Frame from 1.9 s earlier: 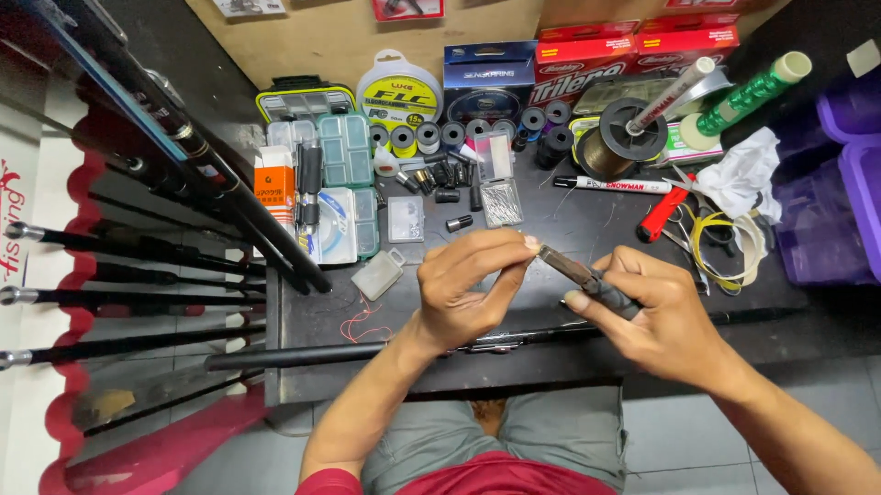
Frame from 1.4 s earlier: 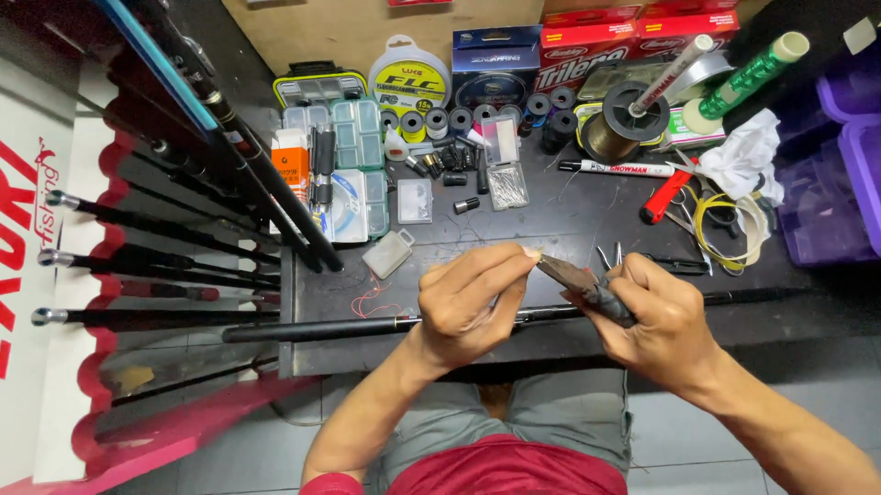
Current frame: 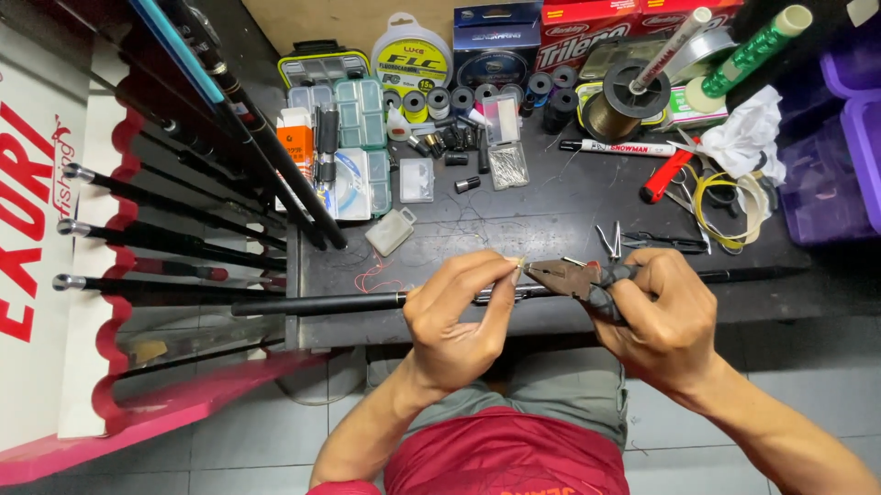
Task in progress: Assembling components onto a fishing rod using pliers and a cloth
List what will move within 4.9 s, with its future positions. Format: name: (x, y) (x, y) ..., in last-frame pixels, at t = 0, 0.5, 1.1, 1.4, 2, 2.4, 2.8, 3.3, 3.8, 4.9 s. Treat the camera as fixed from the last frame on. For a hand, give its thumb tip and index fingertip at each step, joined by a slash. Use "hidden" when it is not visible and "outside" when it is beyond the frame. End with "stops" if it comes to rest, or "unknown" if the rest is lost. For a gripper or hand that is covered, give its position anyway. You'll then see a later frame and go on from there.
rusty pliers with dark handles: (581, 285) (579, 291) (580, 303) (586, 301) (630, 290) (621, 284) (612, 287) (560, 299) (554, 308) (558, 280)
small translucent plastic case: (390, 231) (390, 231) (390, 231) (390, 231) (390, 231) (397, 226) (401, 229) (477, 270) (486, 286) hidden
left hand: (513, 268)/(517, 268) (514, 270)/(522, 270) (519, 277)/(531, 279) (533, 274)/(546, 280) (561, 244)/(553, 234) (417, 231)/(393, 228) (414, 239)/(389, 220) (461, 250)/(500, 229) (476, 257)/(522, 249) (440, 228)/(433, 203)
right hand: (600, 274)/(624, 309) (567, 307)/(614, 330) (564, 315)/(610, 339) (600, 307)/(583, 303) (651, 296)/(619, 314) (640, 288)/(615, 312) (626, 291)/(610, 320) (561, 298)/(564, 305) (552, 312)/(558, 315) (548, 283)/(565, 277)

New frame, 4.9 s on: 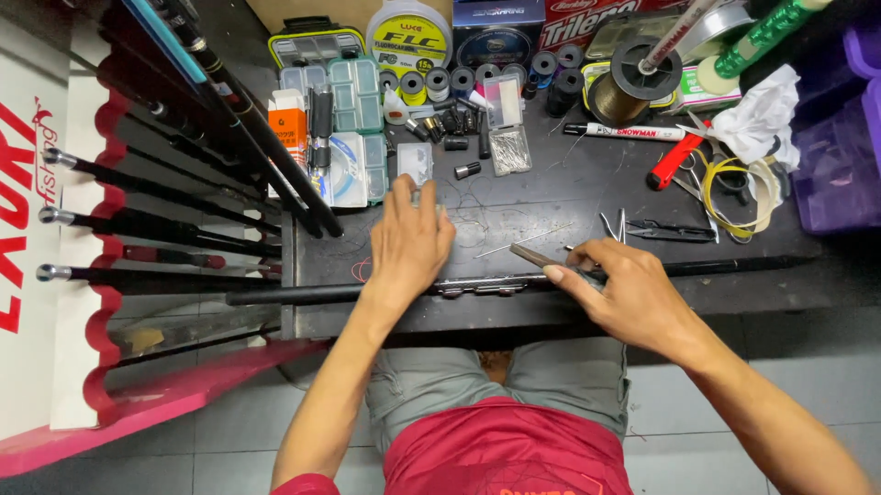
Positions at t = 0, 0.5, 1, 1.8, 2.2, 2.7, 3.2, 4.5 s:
rusty pliers with dark handles: (562, 269) (578, 269) (583, 291) (581, 291) (577, 288) (574, 286) (575, 304) (630, 282)
left hand: (439, 216)/(431, 189) (472, 241)/(464, 218) (541, 271)/(538, 256) (516, 270)/(518, 271) (507, 264)/(511, 268) (507, 266)/(511, 266) (513, 292)/(514, 289) (430, 203)/(452, 192)
right hand: (551, 273)/(568, 267) (558, 284)/(618, 302) (560, 311)/(600, 336) (573, 291)/(606, 321) (583, 283)/(617, 320) (581, 289)/(613, 315) (562, 316)/(611, 334) (609, 296)/(635, 310)

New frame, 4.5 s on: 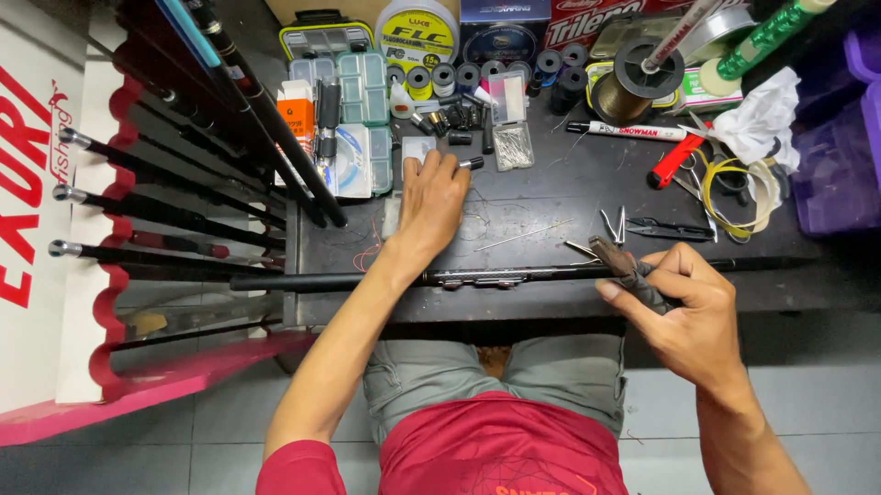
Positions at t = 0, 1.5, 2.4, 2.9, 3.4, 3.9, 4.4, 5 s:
rusty pliers with dark handles: (626, 272) (611, 185) stops
long thin metal needle: (519, 237) (549, 216) (401, 141) (408, 159) (415, 171) (422, 180) (421, 187) (377, 200)
left hand: (433, 195)/(454, 184) (527, 234)/(535, 233) (455, 178)/(461, 166) (459, 203)/(463, 193) (462, 215)/(466, 202) (464, 220)/(467, 209) (464, 224)/(470, 210) (484, 242)/(485, 223)
right hand: (606, 287)/(632, 300) (605, 202)/(622, 193) (509, 156)/(510, 147) (508, 151)/(506, 137) (512, 141)/(506, 131) (517, 131)/(512, 126) (523, 121)/(520, 122) (528, 214)/(523, 211)

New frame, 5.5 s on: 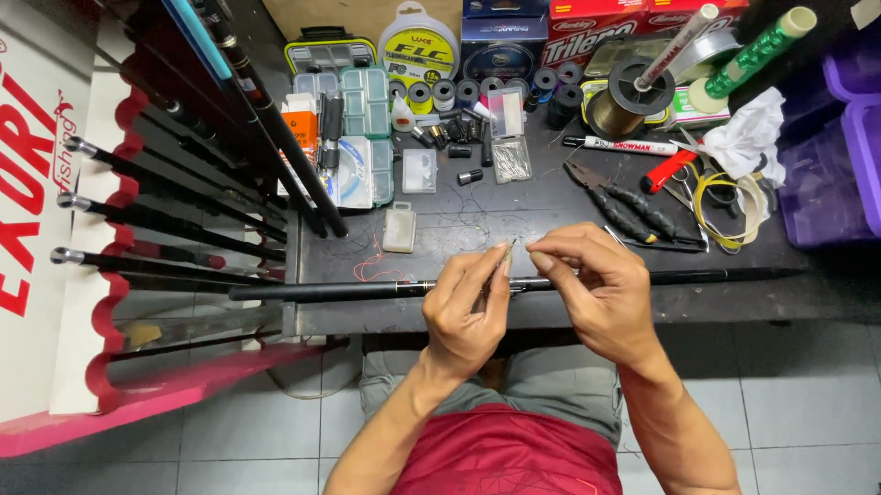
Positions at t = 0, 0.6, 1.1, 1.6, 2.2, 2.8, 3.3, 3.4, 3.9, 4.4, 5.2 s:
rusty pliers with dark handles: (615, 198) (615, 198) (615, 198) (615, 198) (615, 198) (615, 198) (615, 198) (615, 198) (615, 198) (613, 199) (586, 288)
left hand: (503, 262)/(506, 244) (510, 263)/(512, 251) (513, 263)/(522, 253) (515, 282)/(524, 264) (512, 289)/(520, 269) (504, 298)/(521, 292) (506, 298)/(519, 289) (510, 296)/(522, 287) (496, 282)/(499, 269) (485, 292)/(487, 274) (503, 292)/(502, 279)
right hand: (535, 254)/(529, 246) (535, 256)/(525, 252) (536, 256)/(546, 258) (564, 258)/(575, 251) (553, 272)/(542, 265) (519, 302)/(515, 286) (524, 287)/(517, 294) (526, 285)/(517, 292) (588, 216)/(588, 204) (608, 210)/(633, 188) (586, 318)/(629, 313)

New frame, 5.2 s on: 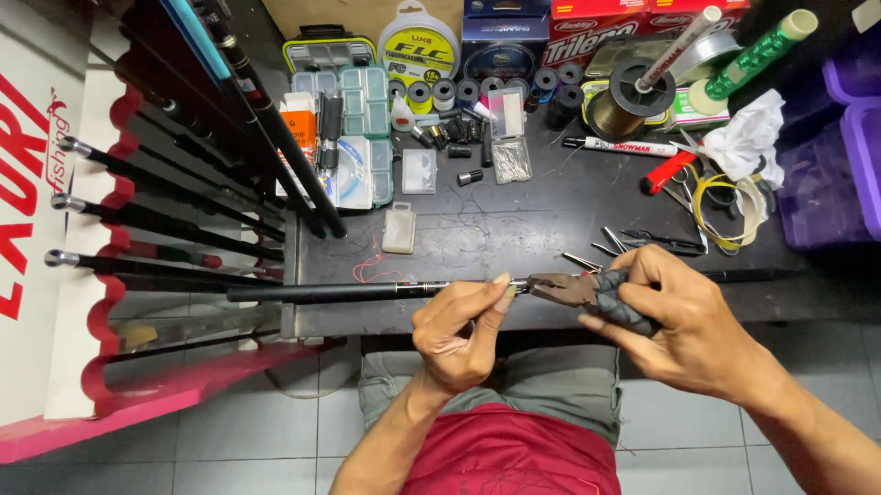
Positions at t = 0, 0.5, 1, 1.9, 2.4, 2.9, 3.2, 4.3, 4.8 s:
rusty pliers with dark handles: (589, 294) (583, 301) (593, 296) (585, 309) (584, 318) (590, 317) (596, 313) (642, 278) (607, 279)
left hand: (505, 297)/(504, 284) (507, 298)/(509, 285) (515, 291)/(521, 282) (509, 295)/(514, 293) (513, 295)/(515, 294) (515, 294)/(521, 292) (517, 291)/(526, 288) (504, 207)/(493, 202) (418, 223)/(392, 211)
right hand: (587, 323)/(630, 318) (582, 329)/(623, 322) (631, 294)/(670, 325) (605, 302)/(645, 334) (578, 344)/(611, 348) (580, 343)/(602, 342) (577, 337)/(615, 340) (646, 291)/(624, 303) (616, 291)/(601, 299)

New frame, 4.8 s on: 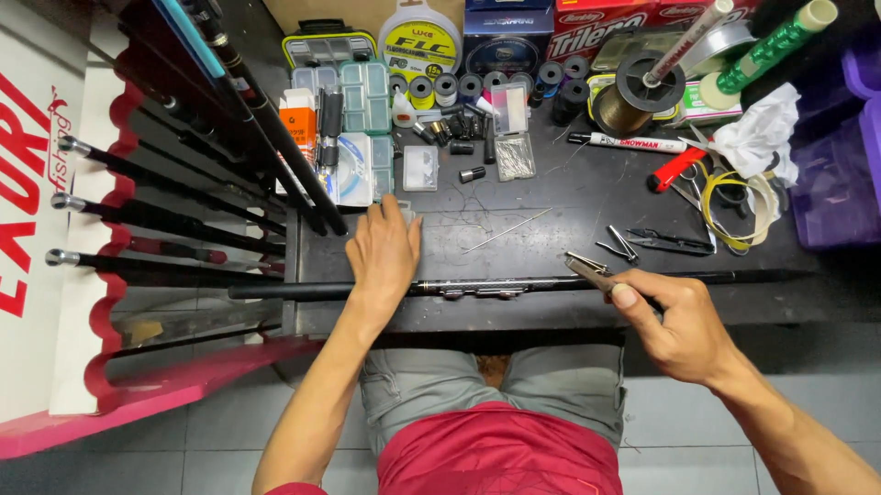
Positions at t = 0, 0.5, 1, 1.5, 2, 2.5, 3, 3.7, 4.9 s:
rusty pliers with dark handles: (606, 285) (564, 291) (555, 306) (574, 293) (562, 283) (575, 281) (571, 306) (582, 317) (642, 297)
small translucent plastic case: (403, 217) (461, 260) (474, 287) (440, 264) (416, 247) (399, 236) stops
left hand: (419, 219)/(392, 207) (469, 229)/(499, 209) (485, 238)/(510, 254) (532, 226)/(535, 233) (429, 220)/(420, 211) (497, 246)/(486, 227) (531, 280)/(530, 270) (523, 306)/(522, 300) (511, 200)/(504, 219)
right hand: (619, 291)/(605, 299) (567, 293)/(567, 298) (562, 311)/(565, 314) (561, 300)/(567, 301) (563, 290)/(580, 278) (563, 299)/(613, 318) (562, 329)/(601, 358) (561, 338)/(606, 344) (618, 305)/(643, 304)

